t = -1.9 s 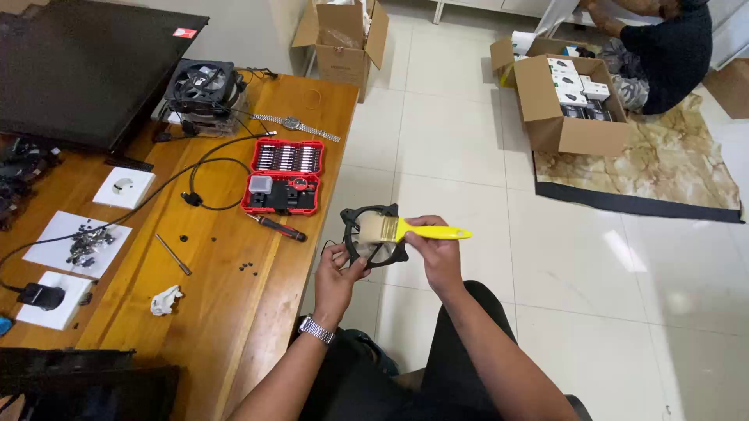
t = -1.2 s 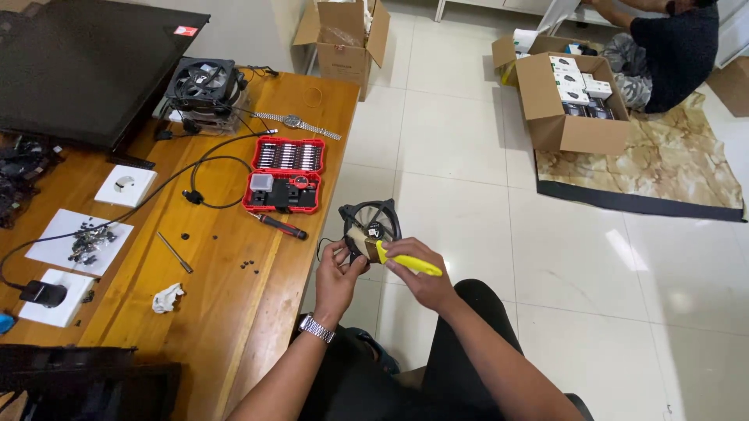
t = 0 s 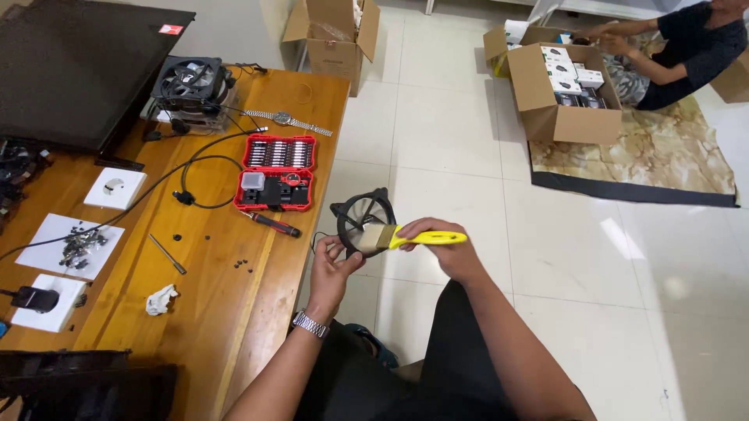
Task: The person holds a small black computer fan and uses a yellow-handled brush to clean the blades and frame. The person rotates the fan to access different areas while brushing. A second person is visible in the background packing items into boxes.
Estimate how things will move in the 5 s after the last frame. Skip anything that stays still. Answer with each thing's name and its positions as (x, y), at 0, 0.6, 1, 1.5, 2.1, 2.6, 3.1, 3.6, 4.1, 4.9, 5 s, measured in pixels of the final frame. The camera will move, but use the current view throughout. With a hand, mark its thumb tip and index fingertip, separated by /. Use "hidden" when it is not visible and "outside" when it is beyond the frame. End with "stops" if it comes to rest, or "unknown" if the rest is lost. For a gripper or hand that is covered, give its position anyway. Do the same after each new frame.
black computer fan with translucent blades: (364, 222) (363, 221) (361, 221) (363, 223) (394, 246) (404, 234) (400, 232) (397, 241) (376, 234) stops
yellow-handled brush: (412, 237) (421, 238) (412, 247) (411, 243) (442, 246) (451, 234) (454, 225) (452, 230) (446, 230) (436, 237) (436, 234)
left hand: (358, 255)/(343, 239) (358, 258)/(342, 247) (359, 258)/(341, 245) (358, 258)/(343, 244) (372, 265)/(375, 270) (373, 275)/(369, 259) (359, 256)/(363, 240) (365, 265)/(362, 250) (362, 258)/(354, 252) stops
right hand: (413, 240)/(406, 239) (418, 235)/(419, 237) (406, 242)/(406, 243) (402, 242)/(402, 241) (422, 218)/(426, 243) (430, 219)/(439, 238) (435, 223)/(433, 231) (440, 227)/(431, 232) (449, 227)/(440, 227) (441, 229)/(435, 228) (441, 227)/(436, 224)

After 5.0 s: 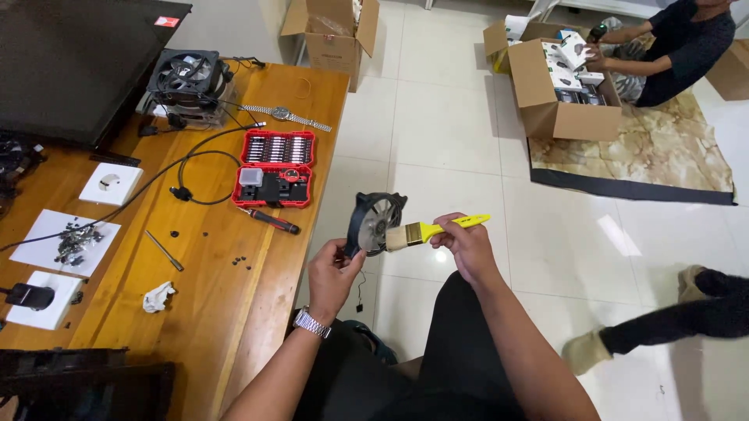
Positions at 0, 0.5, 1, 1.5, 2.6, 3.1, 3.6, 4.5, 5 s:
yellow-handled brush: (435, 229) (434, 222) (409, 225) (403, 234) (404, 225) (415, 228) (405, 230) (402, 234) (423, 231)
right hand: (440, 222)/(436, 219) (435, 220)/(433, 217) (415, 223)/(411, 218) (408, 231)/(410, 221) (402, 232)/(397, 228) (410, 232)/(412, 225) (401, 236)/(401, 230) (410, 228)/(409, 221) (413, 231)/(420, 211)

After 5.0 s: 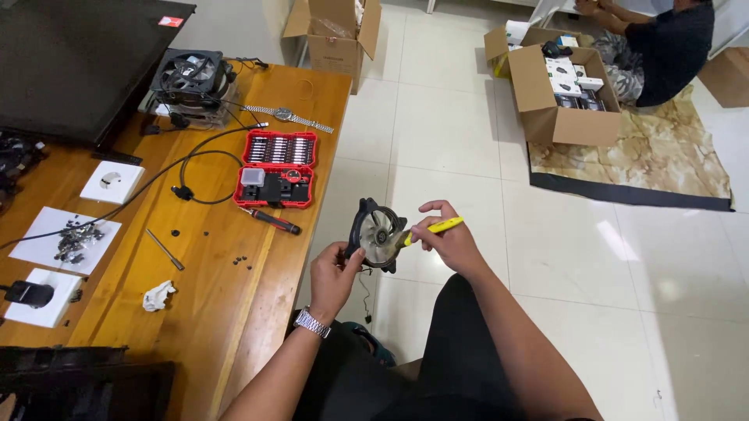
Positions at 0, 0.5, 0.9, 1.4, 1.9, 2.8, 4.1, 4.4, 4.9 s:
yellow-handled brush: (424, 232) (406, 227) (410, 233) (408, 229) (403, 244) (442, 221) (418, 229) (438, 223) (410, 239)
right hand: (414, 231)/(421, 211) (401, 235)/(400, 227) (400, 228)/(407, 230) (402, 236)/(401, 227) (410, 234)/(404, 232) (435, 228)/(440, 225) (416, 231)/(418, 224) (439, 222)/(441, 217) (408, 240)/(409, 234)

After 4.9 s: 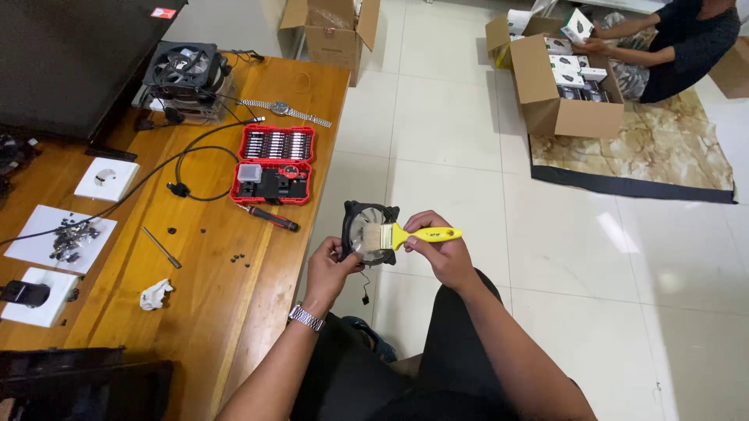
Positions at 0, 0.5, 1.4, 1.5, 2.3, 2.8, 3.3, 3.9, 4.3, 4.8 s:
right hand: (408, 237)/(409, 232) (416, 241)/(418, 236) (418, 238)/(419, 234) (414, 238)/(414, 234) (420, 248)/(419, 243) (413, 249)/(412, 244) (425, 228)/(424, 221) (419, 231)/(413, 224) (419, 230)/(414, 224) (425, 233)/(422, 230)

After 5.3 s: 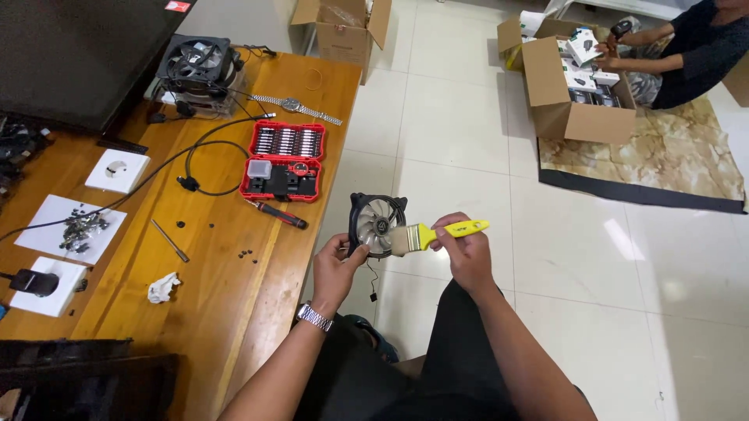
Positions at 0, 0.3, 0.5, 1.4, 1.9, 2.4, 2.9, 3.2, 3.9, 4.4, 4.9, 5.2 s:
yellow-handled brush: (438, 233) (418, 243) (429, 237) (418, 241) (410, 247) (428, 231) (408, 248) (412, 251) (414, 259) (414, 257) (418, 253) (421, 238)
right hand: (441, 229)/(436, 226) (420, 243)/(419, 239) (430, 238)/(429, 236) (415, 247)/(412, 247) (406, 252)/(406, 253) (427, 232)/(426, 228) (395, 249)/(400, 242) (402, 252)/(401, 251) (404, 258)/(403, 262) (407, 262)/(403, 264) (408, 257)/(405, 258) (406, 243)/(404, 227)

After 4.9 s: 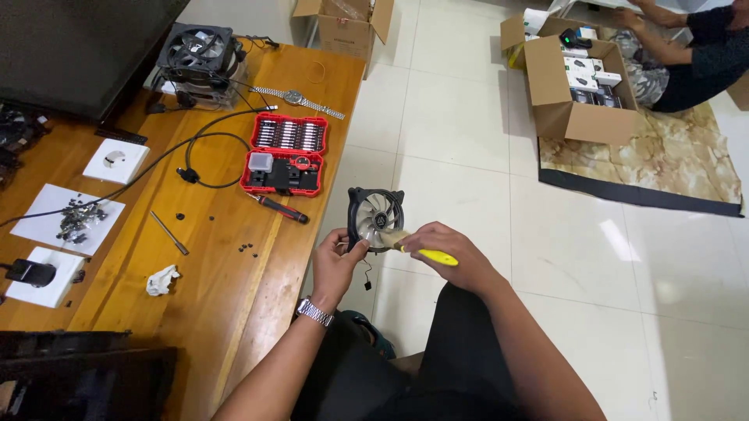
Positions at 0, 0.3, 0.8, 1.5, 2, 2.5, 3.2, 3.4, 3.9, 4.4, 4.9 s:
yellow-handled brush: (419, 249) (422, 234) (426, 235) (424, 235) (426, 233) (417, 236) (429, 234) (425, 235) (422, 235) (421, 233) (425, 231)
right hand: (409, 254)/(406, 254) (407, 240)/(405, 224) (410, 238)/(407, 223) (405, 240)/(405, 226) (408, 236)/(407, 226) (406, 240)/(403, 229) (407, 238)/(406, 224) (403, 239)/(403, 227) (405, 240)/(403, 229) (399, 239)/(399, 228) (402, 234)/(403, 224)

